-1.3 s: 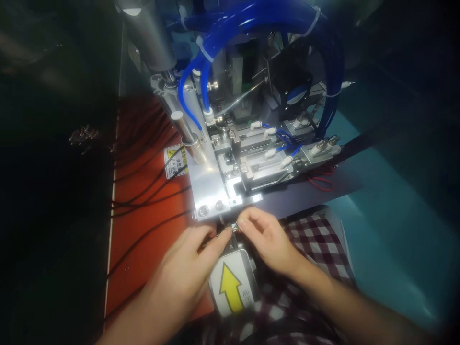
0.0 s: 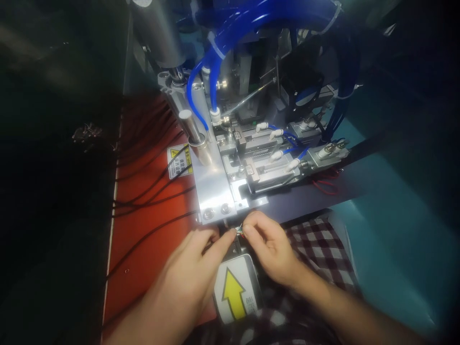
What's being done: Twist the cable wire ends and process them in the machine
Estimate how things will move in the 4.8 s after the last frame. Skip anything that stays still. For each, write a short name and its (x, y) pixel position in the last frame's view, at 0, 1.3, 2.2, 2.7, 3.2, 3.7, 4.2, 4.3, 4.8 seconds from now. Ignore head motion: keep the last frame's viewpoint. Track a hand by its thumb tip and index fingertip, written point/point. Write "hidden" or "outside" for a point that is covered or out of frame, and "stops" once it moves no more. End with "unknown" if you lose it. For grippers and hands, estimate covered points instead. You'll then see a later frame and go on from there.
left hand: (207, 260)/(233, 234) (212, 254)/(234, 234) stops
right hand: (247, 226)/(249, 242) (245, 223)/(251, 238) (248, 234)/(248, 239) (243, 241)/(247, 241) (246, 223)/(249, 236) (245, 225)/(247, 236) (244, 223)/(247, 235) (248, 223)/(248, 236) (246, 237)/(248, 245)

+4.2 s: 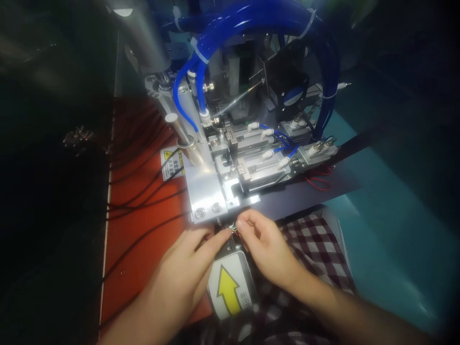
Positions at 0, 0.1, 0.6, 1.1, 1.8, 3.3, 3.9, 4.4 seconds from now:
right hand: (237, 221)/(240, 233) (241, 221)/(241, 233) (239, 235)/(242, 243) (240, 228)/(243, 236) (240, 227)/(243, 235) (241, 231)/(244, 240) (240, 229)/(243, 237) (239, 228)/(241, 234)

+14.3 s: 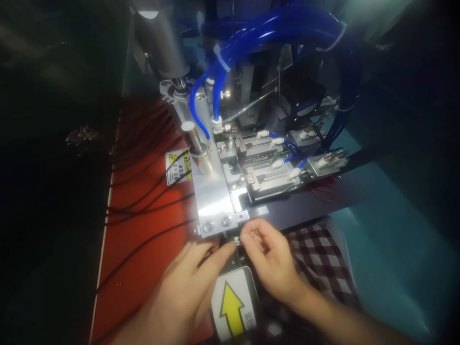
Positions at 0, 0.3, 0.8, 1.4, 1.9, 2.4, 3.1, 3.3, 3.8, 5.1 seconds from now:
black cable with stripped wire ends: (236, 241) (236, 241) (237, 240) (228, 245) (228, 244) (238, 241) (224, 246) (218, 248) (214, 251) (195, 259)
left hand: (210, 266)/(234, 245) (211, 266)/(234, 247) (211, 270)/(234, 248) (194, 272)/(218, 257) (193, 267)/(224, 249) (198, 266)/(237, 243) (193, 267)/(211, 250) (186, 279)/(200, 260) (169, 285)/(196, 259) (137, 299)/(172, 270)
right hand: (244, 234)/(243, 242) (242, 234)/(244, 244) (240, 231)/(245, 244) (241, 235)/(249, 247) (240, 234)/(245, 249) (247, 233)/(248, 248) (241, 234)/(247, 252) (243, 237)/(247, 251) (243, 236)/(248, 247) (238, 251)/(244, 247)

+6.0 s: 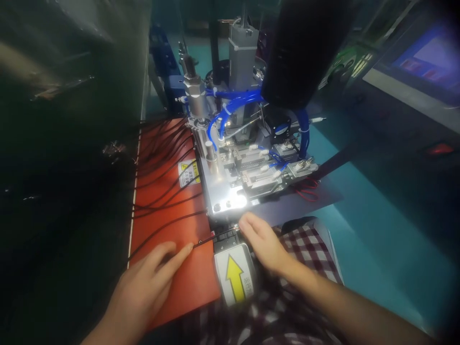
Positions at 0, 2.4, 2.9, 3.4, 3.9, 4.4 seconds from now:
black cable with stripped wire ends: (205, 241) (187, 218) (165, 226) stops
black cable with stripped wire ends: hidden hidden (34, 203) (248, 333) (267, 306) (267, 313)
left hand: (163, 266)/(188, 248) (176, 232)/(176, 217) (72, 190)/(60, 174) outside (264, 326)/(266, 324) (269, 328)/(268, 334)

